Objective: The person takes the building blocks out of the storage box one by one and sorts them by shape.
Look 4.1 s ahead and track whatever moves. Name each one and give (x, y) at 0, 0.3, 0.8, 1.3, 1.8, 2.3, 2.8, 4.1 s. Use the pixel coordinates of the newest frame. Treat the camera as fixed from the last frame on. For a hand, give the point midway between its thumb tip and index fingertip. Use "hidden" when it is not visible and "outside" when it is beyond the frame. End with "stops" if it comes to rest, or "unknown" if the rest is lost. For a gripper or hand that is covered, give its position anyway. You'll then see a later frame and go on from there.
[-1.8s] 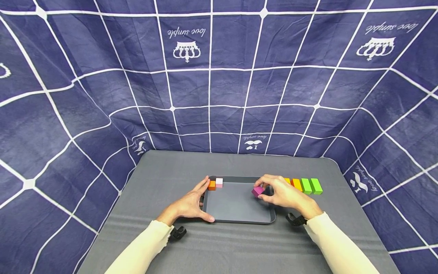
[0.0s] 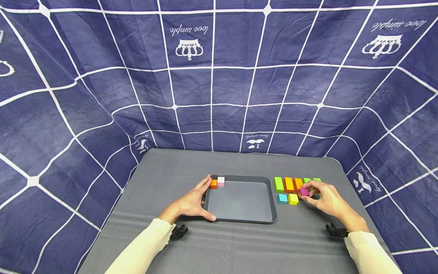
right hand: (302, 196) (303, 198) (302, 202) (301, 203) (301, 203) (302, 197) (295, 192) (243, 183)

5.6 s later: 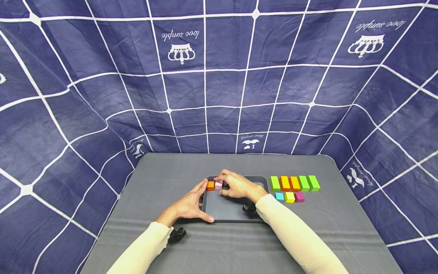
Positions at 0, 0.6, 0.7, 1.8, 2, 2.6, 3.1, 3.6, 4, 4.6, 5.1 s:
pale pink cube block: (218, 185) (221, 188) (222, 188) (226, 187) (227, 187) (235, 186) (245, 185) (257, 184) (267, 183) (288, 182) (305, 186)
right hand: (214, 189) (216, 191) (216, 191) (221, 189) (223, 189) (231, 188) (243, 186) (255, 185) (266, 184) (289, 183) (306, 188)

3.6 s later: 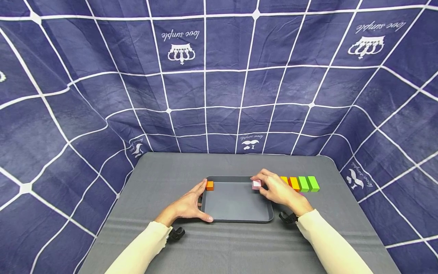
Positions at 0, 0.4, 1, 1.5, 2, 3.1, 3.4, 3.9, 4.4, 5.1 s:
pale pink cube block: (257, 184) (266, 183) (288, 182) (305, 187) (309, 193) (308, 196) stops
right hand: (254, 185) (265, 185) (288, 184) (305, 188) (309, 195) (306, 198) (299, 190) (274, 186) (250, 184) (217, 187)

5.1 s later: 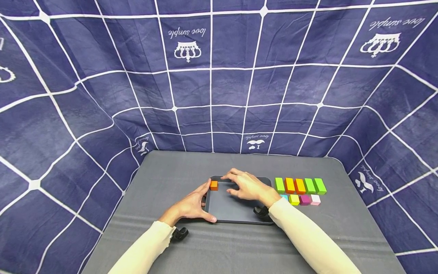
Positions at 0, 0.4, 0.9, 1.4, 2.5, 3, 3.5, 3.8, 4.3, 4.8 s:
orange cube block: (214, 185) (214, 185) (215, 188) (216, 192) (224, 189) (236, 185) (251, 183) (258, 182) (275, 181) (296, 183)
right hand: (222, 187) (213, 191) (212, 194) (212, 194) (219, 190) (232, 187) (247, 184) (256, 184) (274, 183) (294, 185)

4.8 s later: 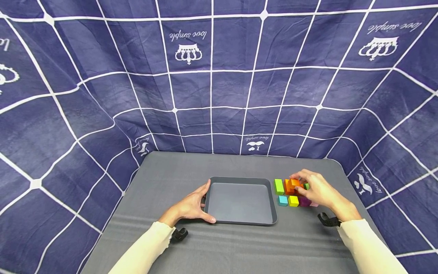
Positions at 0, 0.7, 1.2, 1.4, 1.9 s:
orange cube block: (295, 184) (320, 190) (327, 198) (326, 200) (325, 202)
right hand: (294, 186) (319, 193) (328, 201) (327, 203) (326, 206)

